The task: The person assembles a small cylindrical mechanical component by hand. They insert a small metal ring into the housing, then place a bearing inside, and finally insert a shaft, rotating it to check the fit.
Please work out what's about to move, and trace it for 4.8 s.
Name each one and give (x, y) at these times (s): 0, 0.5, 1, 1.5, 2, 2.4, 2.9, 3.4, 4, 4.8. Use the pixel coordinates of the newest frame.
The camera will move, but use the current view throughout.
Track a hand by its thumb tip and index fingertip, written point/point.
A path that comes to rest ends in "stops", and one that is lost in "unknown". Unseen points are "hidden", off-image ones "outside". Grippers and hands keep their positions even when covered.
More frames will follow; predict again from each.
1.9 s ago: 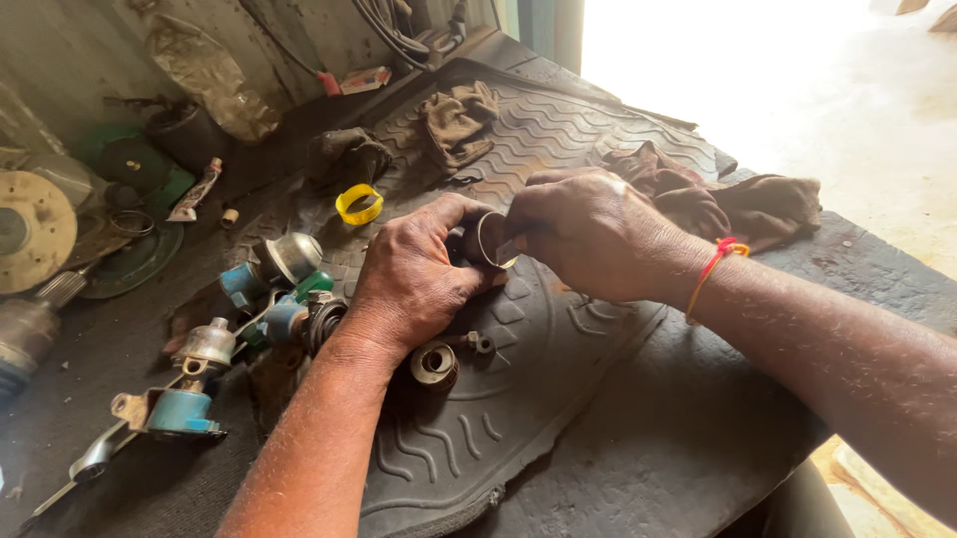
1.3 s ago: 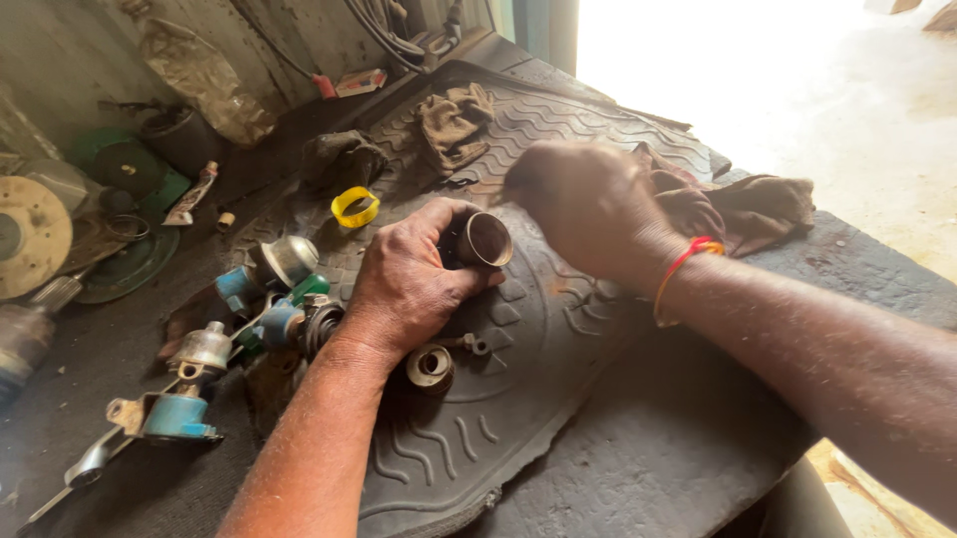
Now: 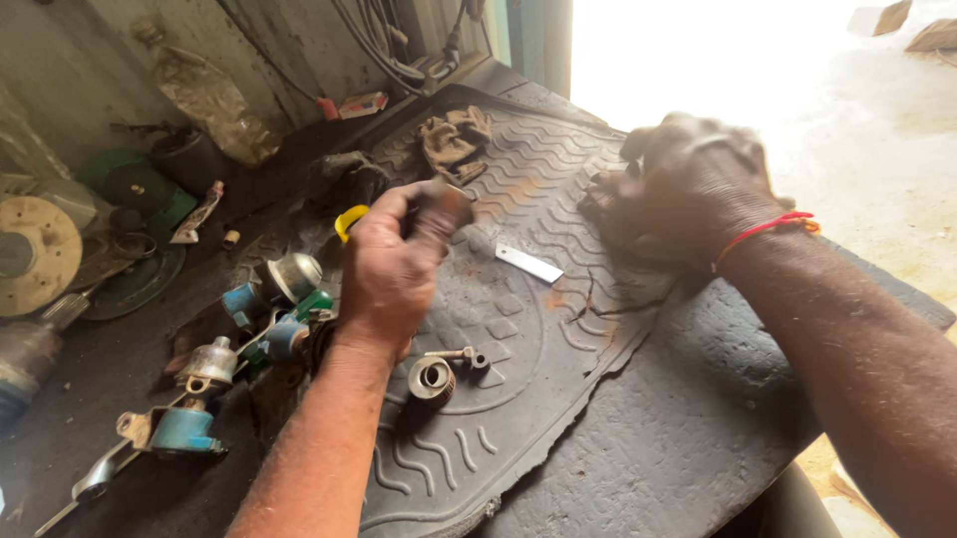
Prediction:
cylindrical metal cup housing: (443, 209) (461, 226) (460, 241) (467, 238) (474, 234) (486, 219) (422, 234) (436, 236) (399, 212) (422, 220)
dark brown rag: (621, 209) (482, 245) (468, 240) (530, 274) (496, 256) (539, 264) (629, 181) (640, 173) (638, 202) (638, 202)
small black-handled brush: hidden hidden hidden hidden hidden hidden hidden hidden (367, 449) (488, 287)
left hand: (458, 193)/(463, 191) (441, 177)/(489, 220) (449, 197)/(489, 235) (489, 200)/(484, 212) (454, 187)/(505, 205) (490, 227)/(485, 180) (390, 194)/(449, 222) (421, 186)/(434, 237) (364, 156)/(398, 213) (392, 164)/(418, 226)
right hand: (606, 195)/(649, 197) (489, 228)/(497, 240) (494, 274)/(466, 246) (519, 241)/(487, 223) (518, 245)/(487, 216) (546, 211)/(530, 201) (606, 233)/(606, 238) (563, 212)/(555, 206) (487, 355)/(476, 351) (430, 529)/(379, 503)

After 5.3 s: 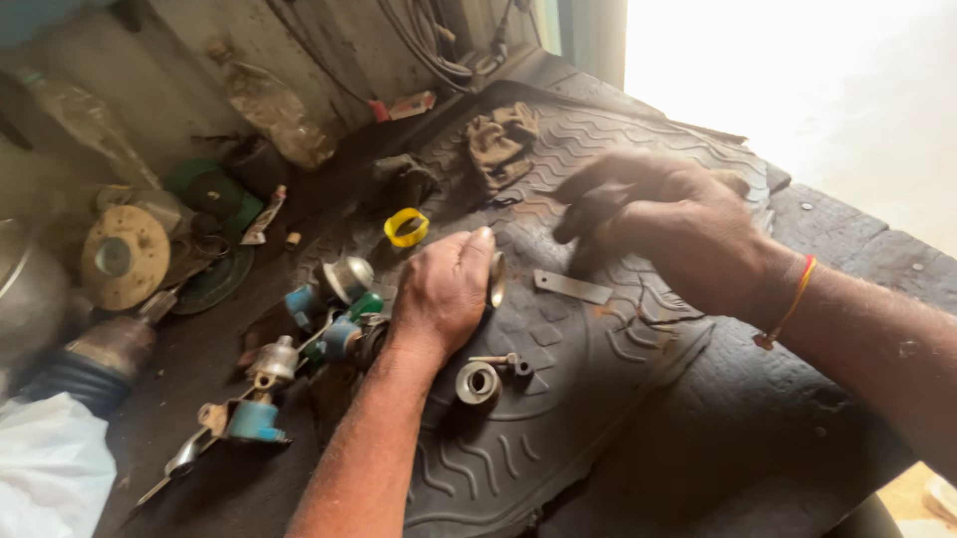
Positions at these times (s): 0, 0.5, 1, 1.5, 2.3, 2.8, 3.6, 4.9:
small black-handled brush: (576, 217) (546, 273) hidden hidden hidden hidden hidden hidden
right hand: (605, 232)/(562, 203) (563, 289)/(554, 266) (537, 295)/(512, 269) (522, 290)/(507, 276) (525, 292)/(507, 284) (526, 282)/(526, 276) (508, 271)/(508, 264) (508, 272)/(514, 270)

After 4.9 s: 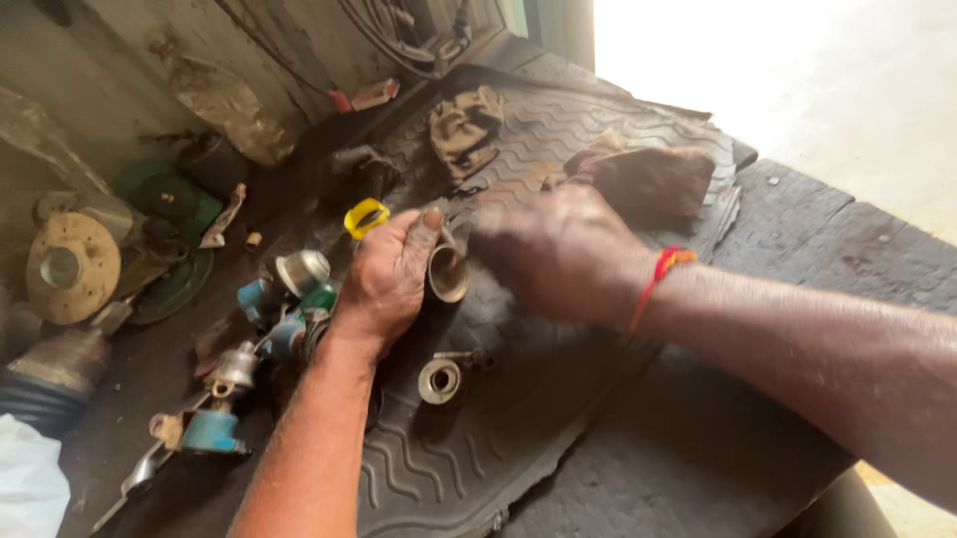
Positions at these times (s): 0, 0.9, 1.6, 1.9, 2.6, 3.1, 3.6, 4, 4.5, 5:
left hand: (439, 212)/(455, 237) (434, 212)/(446, 227) (429, 246)/(459, 248) (428, 235)/(459, 245) (436, 230)/(466, 244) (436, 228)/(465, 246) (433, 227)/(462, 242) (440, 234)/(464, 243) (438, 245)/(465, 251) (441, 255)/(464, 242)
right hand: (471, 257)/(479, 254) (482, 260)/(477, 258) (493, 268)/(488, 260) (458, 267)/(477, 258) (474, 264)/(478, 256) (470, 275)/(470, 264) (482, 274)/(460, 270) (479, 269)/(462, 261) (480, 282)/(456, 272) (482, 277)/(473, 258)

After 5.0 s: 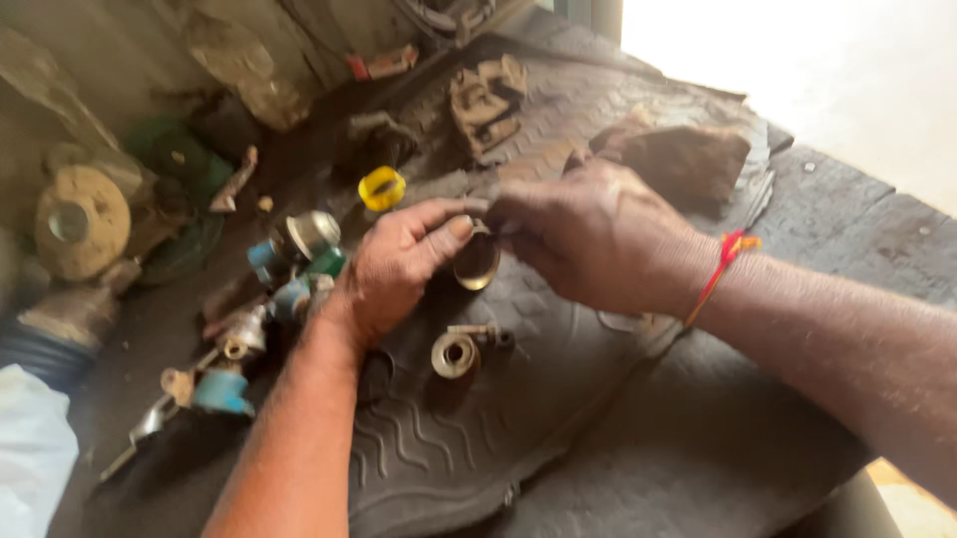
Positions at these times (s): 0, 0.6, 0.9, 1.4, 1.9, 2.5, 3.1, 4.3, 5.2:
cylindrical metal cup housing: (474, 259) (476, 259) (460, 217) (447, 218) (445, 221) (447, 219) (406, 189) (433, 206) (447, 200)
dark brown rag: (668, 161) (668, 161) (668, 161) (668, 161) (668, 161) (668, 161) (603, 172) (440, 183) (476, 171)
small black-handled brush: hidden (519, 217) (524, 162) (538, 131) (482, 210) (481, 209) (471, 240) stops
left hand: (467, 226)/(489, 215) (476, 249)/(482, 230) (462, 214)/(470, 186) (466, 216)/(458, 184) (409, 165)/(451, 212) (420, 178)/(456, 191) (362, 160)/(406, 169) (418, 155)/(445, 192) (396, 151)/(460, 189)
right hand: (510, 250)/(501, 229) (515, 231)/(510, 222) (548, 184)/(545, 166) (556, 128)/(561, 129) (524, 222)/(501, 202) (508, 225)/(483, 208) (578, 155)/(586, 103) (481, 221)/(435, 221) (501, 220)/(473, 218)

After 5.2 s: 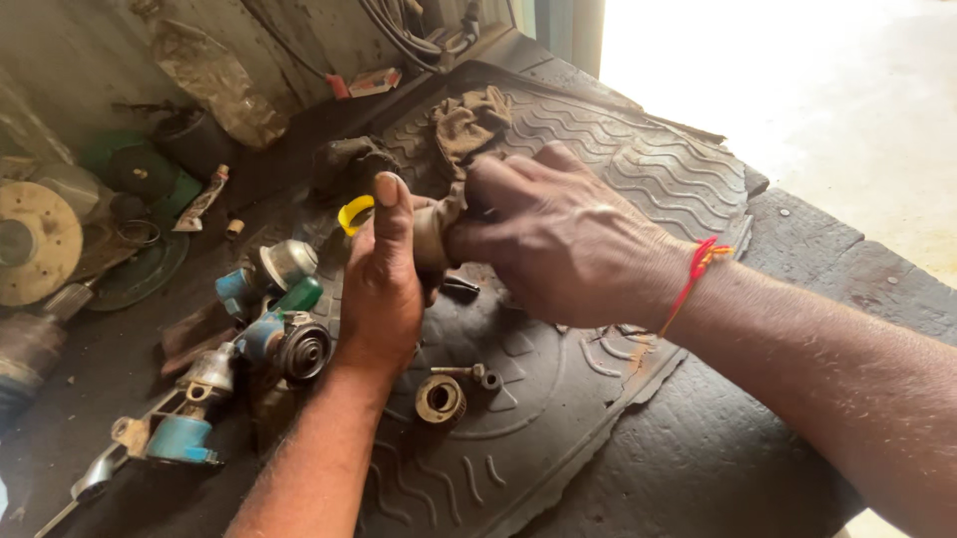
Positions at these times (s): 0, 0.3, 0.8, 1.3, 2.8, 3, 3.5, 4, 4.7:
cylindrical metal cup housing: (432, 236) (463, 229) (442, 220) (442, 227) (424, 219) (426, 220) (429, 222) (433, 224) (434, 229)
dark brown rag: (467, 209) (538, 319) (475, 201) (566, 116) (539, 188) (436, 235) (472, 215) (526, 188) (485, 220)
left hand: (381, 184)/(446, 224) (446, 193)/(457, 209) (408, 182)/(460, 209) (425, 213)/(430, 173) (382, 193)/(427, 204) (384, 180)/(440, 198) (380, 185)/(431, 201) (391, 188)/(439, 211) (395, 188)/(450, 217)
right hand: (491, 261)/(461, 257) (496, 247)/(481, 267) (482, 250)/(461, 241) (589, 157)/(567, 115) (507, 207)/(492, 183) (471, 288)/(435, 257) (483, 253)/(439, 213) (507, 193)/(507, 168) (465, 231)/(477, 221)

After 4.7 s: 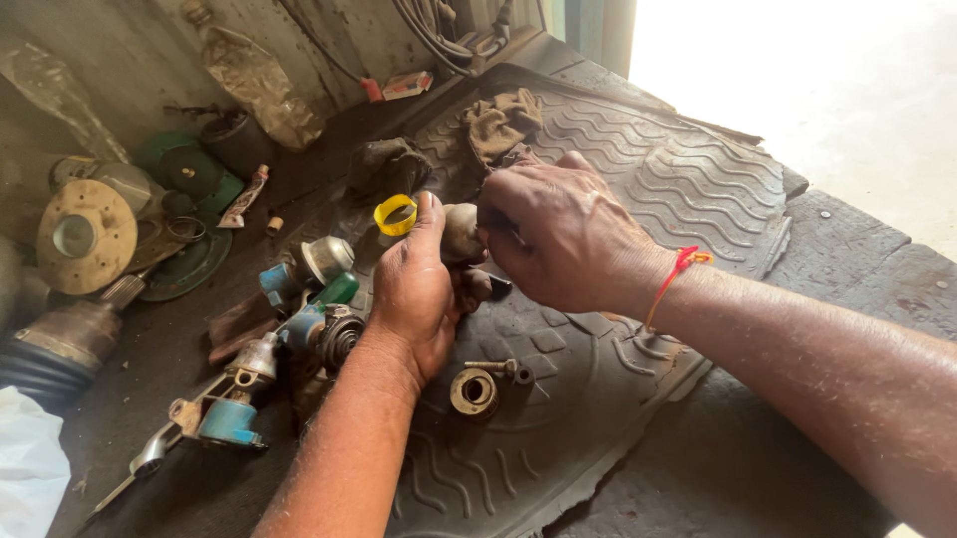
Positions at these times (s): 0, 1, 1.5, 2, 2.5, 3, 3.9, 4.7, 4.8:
dark brown rag: (511, 224) (468, 271) (545, 188) (535, 204) (571, 173) (551, 188) (566, 155) stops
thin metal shaft: (490, 365) (490, 365) (490, 365) (490, 365) (490, 365) (490, 365) hidden (486, 220) (488, 220)
left hand: (423, 193)/(476, 221) (442, 191)/(487, 225) (433, 197)/(474, 214) (412, 189)/(469, 214) (423, 194)/(469, 220) (421, 198)/(464, 216) (407, 194)/(448, 203) stops
right hand: (491, 235)/(503, 225) (460, 247)/(452, 192) (558, 109)/(559, 119) (528, 151)/(518, 129) (485, 230)/(489, 220) (535, 139)/(553, 108) (504, 370)/(510, 340) (504, 233)/(527, 222) (509, 231)/(532, 221)

